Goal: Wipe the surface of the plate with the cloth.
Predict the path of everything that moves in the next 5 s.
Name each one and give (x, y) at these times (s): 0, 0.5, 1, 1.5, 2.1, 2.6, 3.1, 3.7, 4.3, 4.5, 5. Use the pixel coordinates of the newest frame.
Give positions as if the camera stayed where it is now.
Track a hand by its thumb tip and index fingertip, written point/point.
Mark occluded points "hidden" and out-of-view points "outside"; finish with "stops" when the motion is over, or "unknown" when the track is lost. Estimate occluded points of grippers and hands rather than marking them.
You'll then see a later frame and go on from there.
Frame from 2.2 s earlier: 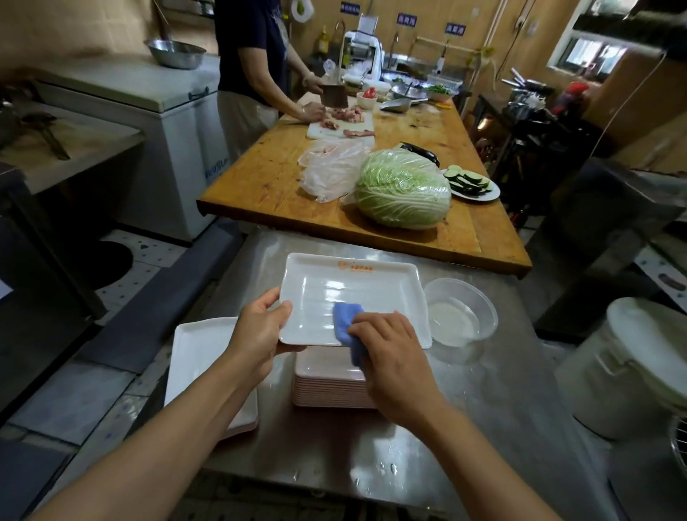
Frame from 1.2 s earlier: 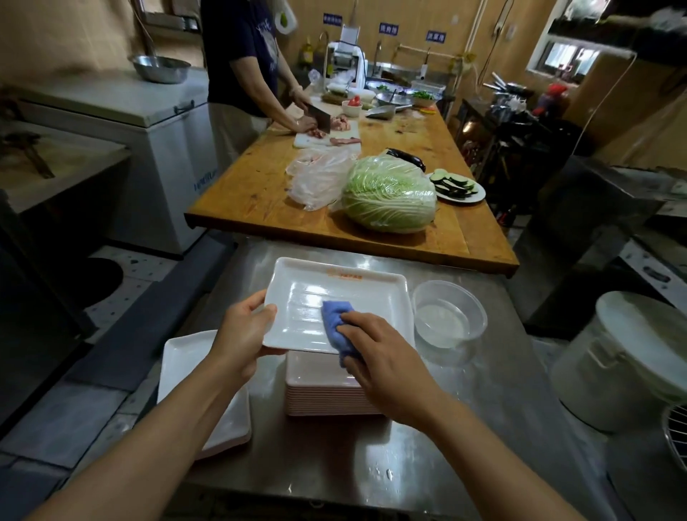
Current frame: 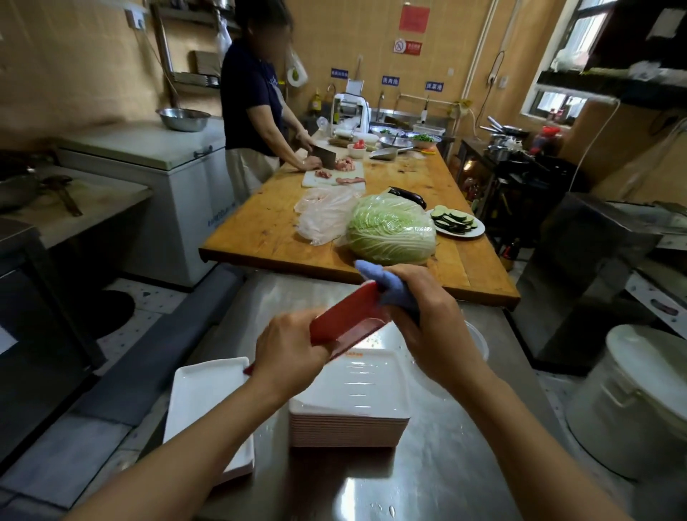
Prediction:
blue cloth: (386, 285) (318, 288) (353, 299) (366, 361) (403, 347) (344, 302) (380, 290) (272, 313) (311, 310) (299, 339) (277, 382)
red and white rectangular plate: (327, 328) (327, 367) (317, 338) (319, 318) (333, 319) (338, 332) (313, 304) (312, 297) (235, 328) (196, 339) (177, 407)
left hand: (336, 339)/(333, 334) (329, 352)/(325, 331) (313, 327)/(311, 307) (310, 309)/(308, 289) (301, 319)/(309, 290) (314, 326)/(309, 290) (283, 304)/(280, 288) (266, 288)/(290, 297) (189, 319)/(197, 321) (155, 328)/(159, 324) (168, 457)/(172, 452)
right hand: (385, 304)/(381, 272) (316, 289)/(316, 250) (344, 297)/(371, 262) (347, 336)/(358, 320) (375, 359)/(379, 324) (329, 305)/(335, 250) (369, 310)/(376, 261) (256, 353)/(262, 301) (306, 310)/(307, 288) (298, 332)/(293, 329) (276, 373)/(275, 363)

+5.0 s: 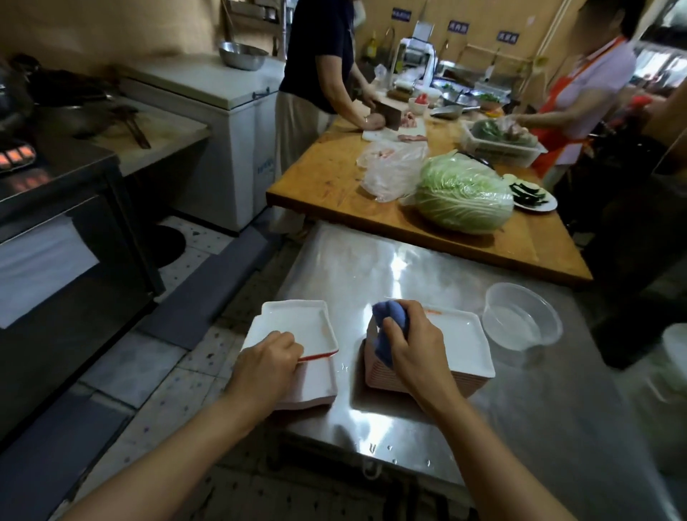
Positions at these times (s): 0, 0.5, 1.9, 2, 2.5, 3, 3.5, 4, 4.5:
blue cloth: (388, 325) (411, 341) (497, 350) (500, 348) (558, 330) (594, 333) (593, 335) (511, 278) (459, 263)
red and white rectangular plate: (290, 335) (298, 357) (296, 338) stops
red and white rectangular plate: (440, 342) (440, 342) (445, 329) (447, 328) (511, 275) (562, 262) (568, 267) (578, 290) (540, 296)
left hand: (280, 377)/(288, 373) (286, 425)/(299, 407) (376, 329)/(372, 319) (379, 333)/(376, 320) (438, 293)/(437, 263) (494, 268)/(506, 245) (497, 272)/(507, 249) (486, 307)/(494, 273) (451, 312)/(461, 270)
right hand: (388, 317)/(385, 308) (411, 332)/(408, 320) (497, 342)/(502, 335) (502, 340)/(507, 333) (560, 318)/(569, 313) (596, 323)/(605, 318) (593, 327)/(597, 321) (510, 281)/(506, 263) (463, 282)/(459, 252)

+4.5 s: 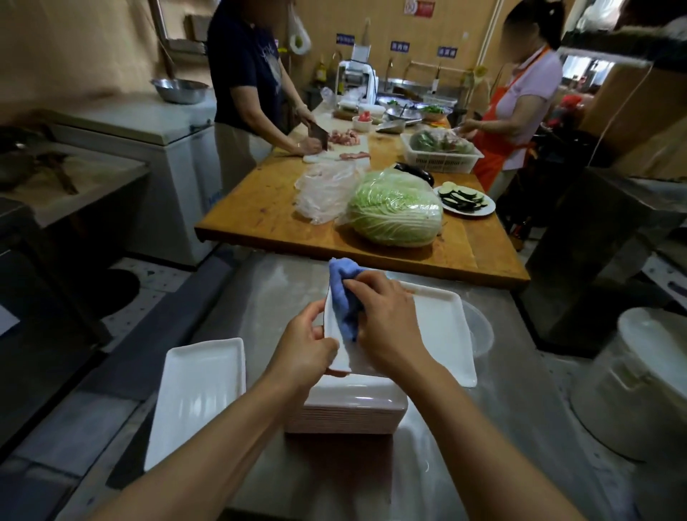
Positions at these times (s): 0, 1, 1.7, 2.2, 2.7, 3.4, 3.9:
blue cloth: (345, 292) (368, 359) (341, 300) (339, 345) (401, 330) (403, 287) (355, 272)
red and white rectangular plate: (399, 328) (359, 323) (350, 325) (346, 321) (346, 318) (339, 333) (346, 392)
left hand: (335, 348)/(343, 301) (305, 332)/(303, 294) (286, 322)/(292, 294) (280, 313)/(282, 286) (280, 308)/(296, 304) (352, 329)/(353, 311) (357, 346)/(358, 315)
right hand: (349, 312)/(345, 280) (381, 365)/(375, 364) (345, 313)/(342, 289) (341, 367)/(345, 353) (414, 353)/(408, 341) (418, 298)/(407, 265) (354, 300)/(353, 238)

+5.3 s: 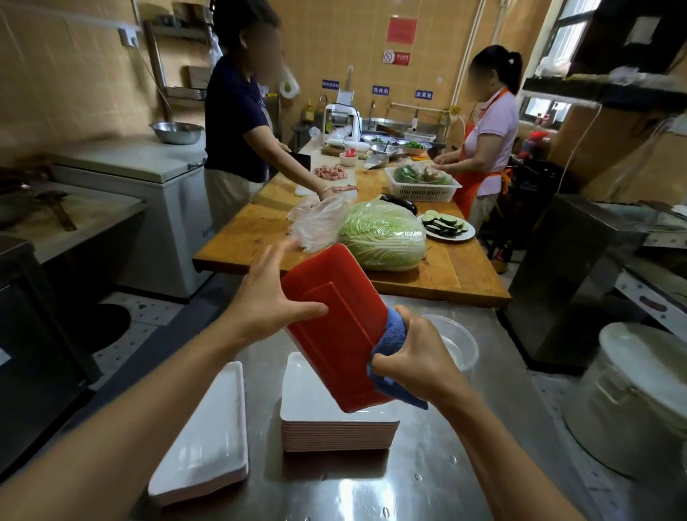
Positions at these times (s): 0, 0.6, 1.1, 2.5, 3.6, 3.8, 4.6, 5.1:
blue cloth: (391, 352) (344, 289) (388, 297) (336, 306) (292, 374) (303, 377) (347, 380) (360, 377)
red and white rectangular plate: (338, 328) (349, 330) (321, 324) (267, 325) (196, 422) (202, 429) (199, 420) (199, 420)
left hand: (328, 306)/(306, 240) (330, 321)/(324, 292) (291, 312)/(288, 291) (224, 312)/(228, 310) (190, 484)/(196, 468) (190, 508)/(203, 478) (265, 409)/(249, 405) (283, 394)/(285, 369)
right hand: (372, 367)/(374, 328) (331, 307)/(338, 251) (377, 313)/(383, 269) (328, 315)/(339, 276) (296, 362)/(288, 351) (307, 367)/(299, 354) (350, 373)/(346, 357) (362, 392)/(366, 382)

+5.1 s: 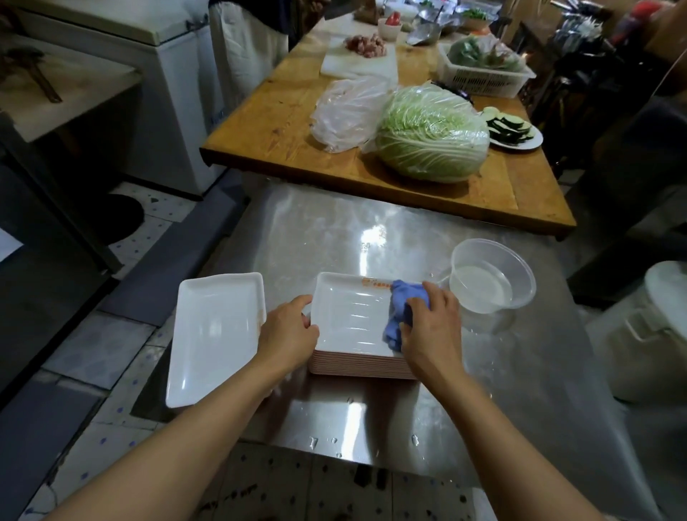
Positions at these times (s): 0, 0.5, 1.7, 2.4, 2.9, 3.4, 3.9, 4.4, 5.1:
blue cloth: (403, 308) (380, 286) (415, 331) (363, 318) (438, 345) (486, 349) (520, 320) (436, 247) (464, 286)
red and white rectangular plate: (370, 316) (370, 316) (370, 316) (370, 316) (370, 316) (377, 319) (398, 293) (400, 323) (409, 284)
left hand: (311, 319)/(313, 291) (307, 326)/(320, 296) (316, 322)/(318, 291) (316, 318)/(315, 290) (323, 319)/(310, 293) (354, 368)/(371, 367) (408, 294)/(401, 294) (384, 287)/(383, 292) (375, 254)/(379, 261)
right hand: (404, 326)/(409, 315) (383, 301)/(380, 288) (419, 343)/(414, 339) (367, 341)/(357, 321) (462, 359)/(448, 348) (488, 347)/(488, 359) (519, 317)/(527, 311) (425, 282)/(441, 212) (455, 279)/(507, 229)

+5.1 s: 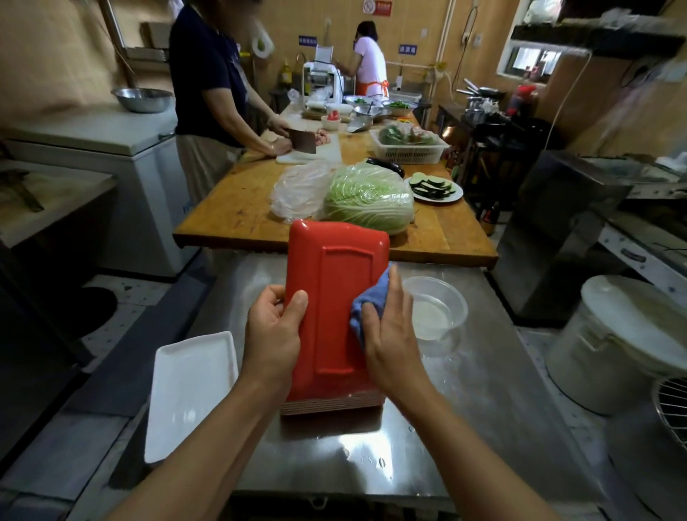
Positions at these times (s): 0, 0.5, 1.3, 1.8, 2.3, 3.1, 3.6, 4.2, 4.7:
blue cloth: (370, 304) (403, 346) (357, 290) (387, 280) (318, 309) (353, 308) (309, 334) (288, 359) (304, 360)
red and white rectangular plate: (336, 310) (351, 298) (364, 321) (318, 303) (332, 296) (279, 309) (193, 325) (189, 394) (195, 396)
left hand: (301, 289)/(303, 293) (321, 292)/(311, 276) (343, 307)/(340, 277) (287, 290)/(282, 273) (293, 277)/(296, 279) (236, 288)/(239, 291) (173, 320)/(164, 319) (181, 443)/(193, 431) (210, 480)/(204, 428)
right hand: (362, 299)/(392, 260) (388, 343)/(392, 317) (345, 292)/(343, 236) (378, 305)/(382, 248) (298, 354)/(302, 298) (348, 307)/(348, 274) (312, 323)/(303, 313) (290, 346)/(282, 333) (305, 347)/(297, 338)

